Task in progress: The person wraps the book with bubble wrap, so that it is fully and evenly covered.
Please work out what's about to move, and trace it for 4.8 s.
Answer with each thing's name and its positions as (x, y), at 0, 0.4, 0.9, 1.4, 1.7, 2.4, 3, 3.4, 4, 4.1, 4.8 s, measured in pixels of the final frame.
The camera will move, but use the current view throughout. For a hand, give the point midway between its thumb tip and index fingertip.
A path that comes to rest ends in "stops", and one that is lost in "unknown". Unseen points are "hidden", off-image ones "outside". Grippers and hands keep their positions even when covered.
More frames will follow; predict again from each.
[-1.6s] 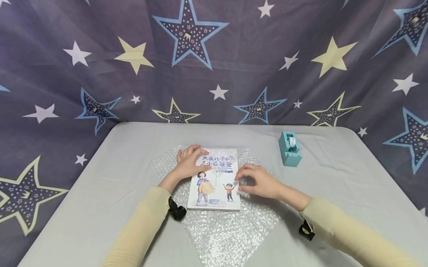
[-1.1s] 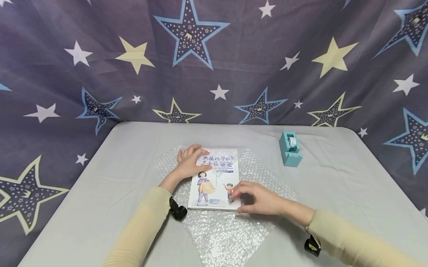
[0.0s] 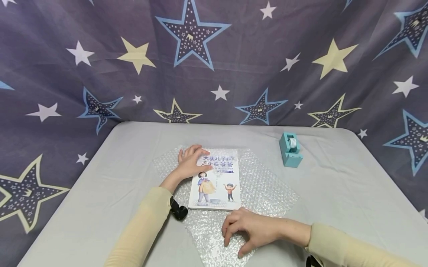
clear bubble wrap sheet: (225, 197) (225, 197) (225, 197) (225, 197) (224, 197) (224, 194) (224, 188) (224, 184) stops
right hand: (227, 251) (227, 252) (227, 253) (228, 254) (228, 252) (225, 239) (226, 216) (227, 201) (229, 190) (230, 187) (230, 177)

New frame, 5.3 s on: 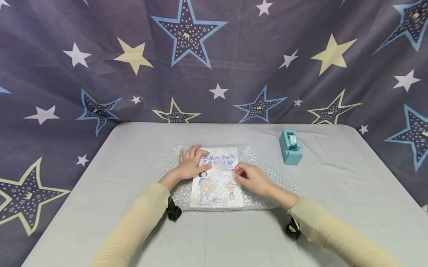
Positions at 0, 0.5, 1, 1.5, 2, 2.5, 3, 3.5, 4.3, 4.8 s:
left hand: (206, 159) (207, 160) (207, 162) (209, 162) (214, 167) (216, 166) (215, 175) stops
right hand: (229, 175) (229, 176) (230, 174) (230, 174) (230, 174) (230, 174) (230, 173) (236, 173) (267, 171) (279, 172)

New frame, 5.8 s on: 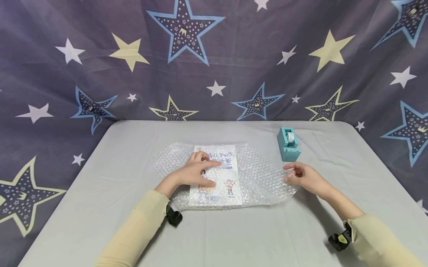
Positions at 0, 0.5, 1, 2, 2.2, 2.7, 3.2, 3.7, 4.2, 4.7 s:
clear bubble wrap sheet: (222, 177) (222, 177) (220, 176) (212, 176) (209, 177) (205, 176) stops
left hand: (215, 173) (214, 173) (215, 173) (214, 173) (214, 173) (211, 175) (209, 171) (206, 162) (209, 159) (206, 168)
right hand: (279, 173) (276, 168) (269, 165) (246, 164) (237, 164) (219, 170) (213, 176) (206, 178) (205, 186) (206, 194)

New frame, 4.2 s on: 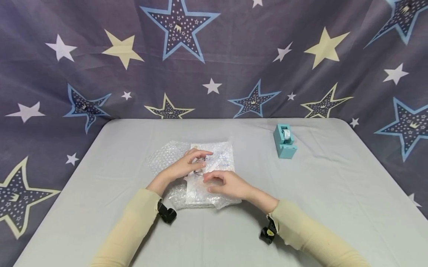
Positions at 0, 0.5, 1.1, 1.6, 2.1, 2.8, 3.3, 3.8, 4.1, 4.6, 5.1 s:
left hand: (205, 158) (202, 167) (200, 168) (200, 168) (200, 165) (167, 153) (152, 155) (151, 154) (153, 149) (157, 145) (171, 151)
right hand: (202, 185) (203, 192) (204, 189) (214, 175) (211, 177) (211, 178) unknown

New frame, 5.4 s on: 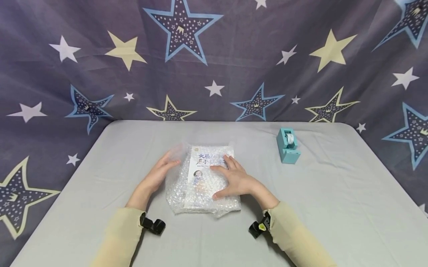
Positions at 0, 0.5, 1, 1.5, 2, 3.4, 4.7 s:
left hand: (176, 153) (180, 149) (189, 149) (198, 151) (207, 152) (210, 165) (209, 166)

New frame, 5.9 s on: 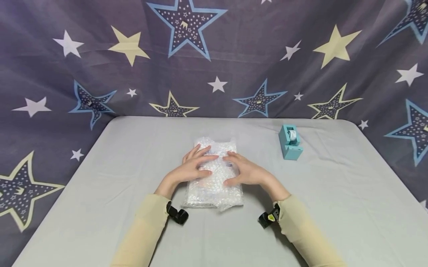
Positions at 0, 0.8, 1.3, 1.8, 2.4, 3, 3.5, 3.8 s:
right hand: (220, 169) (244, 157) (271, 139) (290, 138) (294, 142) (293, 144) (289, 145) (287, 145)

